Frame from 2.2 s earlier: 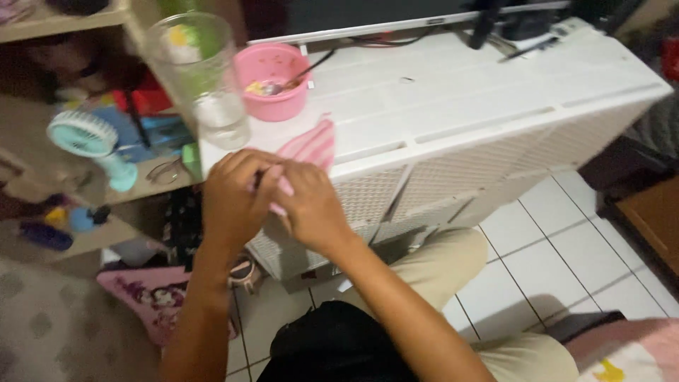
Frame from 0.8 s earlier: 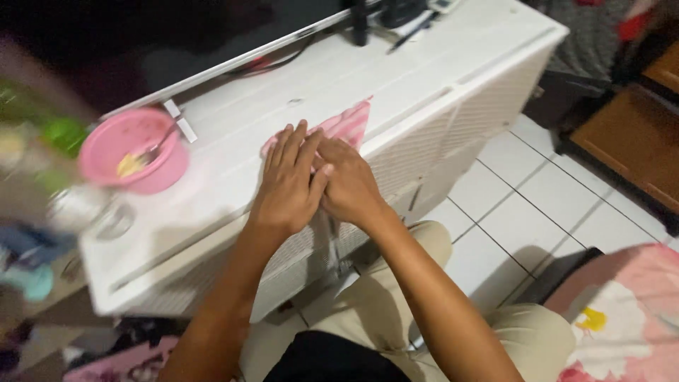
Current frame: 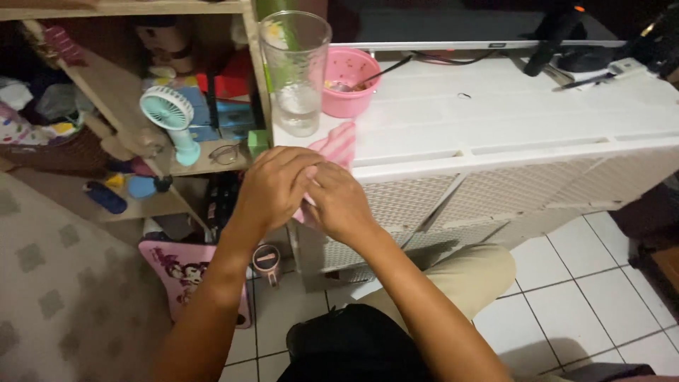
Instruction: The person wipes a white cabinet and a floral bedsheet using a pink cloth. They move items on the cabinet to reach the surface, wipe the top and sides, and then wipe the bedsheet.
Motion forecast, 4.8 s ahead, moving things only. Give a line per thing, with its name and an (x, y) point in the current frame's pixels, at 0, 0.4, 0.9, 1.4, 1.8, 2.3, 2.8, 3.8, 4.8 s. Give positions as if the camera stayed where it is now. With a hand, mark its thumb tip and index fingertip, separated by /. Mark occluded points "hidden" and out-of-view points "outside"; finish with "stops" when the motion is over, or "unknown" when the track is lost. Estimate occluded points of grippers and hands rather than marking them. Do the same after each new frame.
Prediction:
pink striped cloth: (329, 157) (255, 237) (434, 129) (565, 137) (631, 150) (664, 156) outside (591, 193) (634, 187)
left hand: (314, 170)/(321, 161) (221, 183)/(256, 165) (453, 167)/(451, 130) (579, 157)/(594, 129) (646, 168)/(662, 149) (674, 158)/outside (669, 150)/outside (676, 152)/outside (670, 156)/outside
right hand: (300, 198)/(299, 183) (226, 224)/(217, 191) (442, 146)/(438, 139) (567, 152)/(577, 129) (620, 169)/(645, 148) (623, 164)/(638, 152) outside (577, 195)/(583, 195) (644, 182)/(637, 181)

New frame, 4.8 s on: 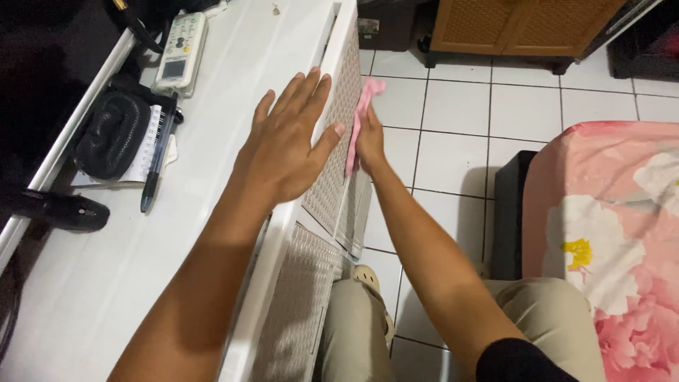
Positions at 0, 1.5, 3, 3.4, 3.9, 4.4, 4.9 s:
pink striped cloth: (364, 106) (338, 180) (350, 177) (312, 239) outside (281, 350) (307, 290)
left hand: (340, 125)/(327, 77) (338, 121)/(326, 80) (340, 116)/(328, 79) (316, 257)/(301, 196) outside outside outside
right hand: (363, 103)/(359, 91) (328, 214)/(336, 185) (350, 192)/(351, 173) (301, 264)/(299, 236) outside (288, 372)/(284, 344) (315, 294)/(303, 295)

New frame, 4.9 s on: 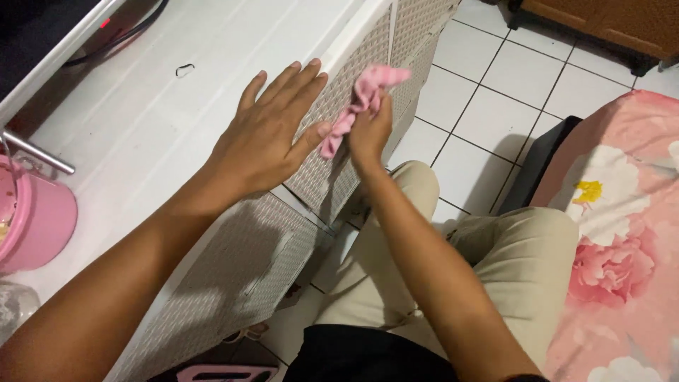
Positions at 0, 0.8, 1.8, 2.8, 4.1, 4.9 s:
pink striped cloth: (365, 95) (332, 175) (382, 101) (368, 65) (374, 62) (380, 91)
left hand: (330, 126)/(326, 73) (373, 58)/(366, 11) (385, 37)/outside (380, 29)/outside (380, 25)/outside (378, 24)/outside
right hand: (370, 102)/(361, 98) (330, 177)/(333, 167) (388, 99)/(380, 105) (357, 79)/(369, 47) (380, 82)/(375, 62) (385, 94)/(373, 102)

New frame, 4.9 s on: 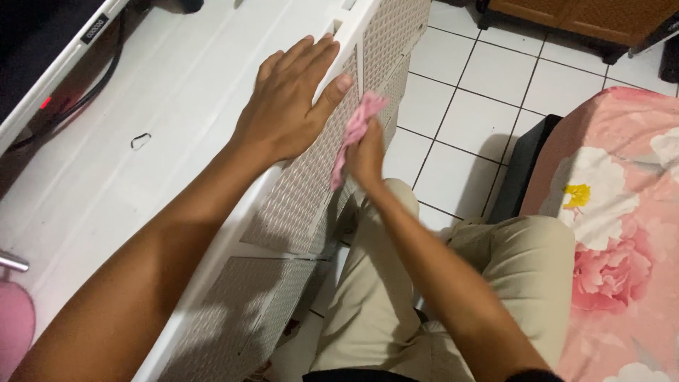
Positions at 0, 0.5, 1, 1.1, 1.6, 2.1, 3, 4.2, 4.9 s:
pink striped cloth: (358, 123) (290, 226) (300, 241) (312, 231) (355, 145) (359, 16) outside (387, 83) (401, 34)
left hand: (345, 80)/(337, 44) (348, 81)/(340, 43) (346, 82)/(338, 47) (348, 82)/(339, 45) (346, 84)/(337, 46) (344, 86)/(336, 47) (346, 80)/(343, 39) (396, 24)/outside outside
right hand: (363, 126)/(352, 135) (272, 238)/(266, 249) (296, 250)/(284, 275) (312, 236)/(303, 234) (365, 133)/(354, 128) (363, 46)/(362, 1) (376, 30)/outside (376, 99)/(383, 77) (363, 60)/(382, 24)

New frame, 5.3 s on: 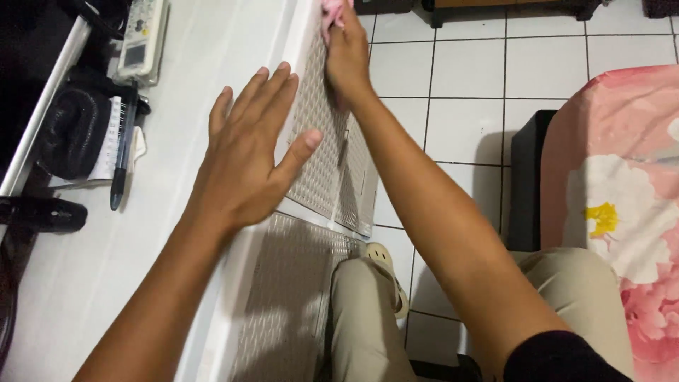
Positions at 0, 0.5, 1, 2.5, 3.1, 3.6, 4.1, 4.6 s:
pink striped cloth: (333, 13) (355, 116) (336, 179) (322, 81) (316, 117) outside (231, 72) (198, 174)
left hand: (314, 132)/(296, 75) (317, 129)/(296, 71) (319, 130)/(298, 72) (318, 131)/(300, 73) (316, 129)/(305, 73) (308, 130)/(281, 52) (167, 100)/(230, 79) outside/(132, 228)
right hand: (336, 25)/(318, 6) (353, 116)/(344, 103) (331, 202)/(334, 168) (318, 129)/(322, 87) (300, 169)/(296, 126) outside (242, 150)/(225, 140) (198, 226)/(169, 204)

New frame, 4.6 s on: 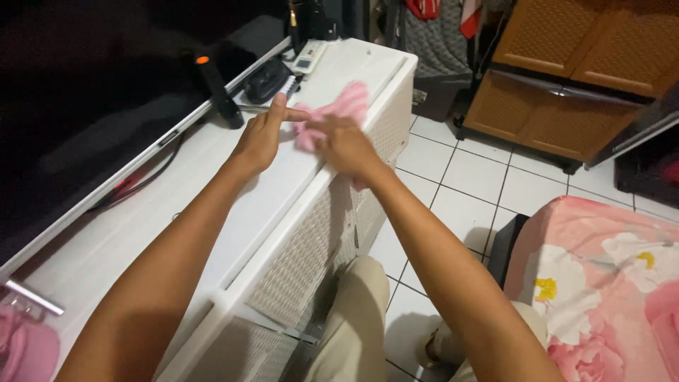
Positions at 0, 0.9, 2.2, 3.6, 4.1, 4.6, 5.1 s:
pink striped cloth: (334, 115) (308, 97) (405, 57) (390, 45) (421, 42) (337, 70) (374, 35)
left hand: (279, 93)/(312, 115) (320, 115)/(323, 106) (347, 107)/(338, 95) (348, 111)/(343, 95) (351, 110)/(340, 93) (348, 113)/(335, 97) (346, 110)/(339, 93)
right hand: (321, 140)/(307, 126) (289, 136)/(282, 121) (411, 34)/(414, 54) (391, 42)/(398, 51) (425, 49)/(427, 52) (335, 90)/(331, 74) (374, 53)/(373, 36)

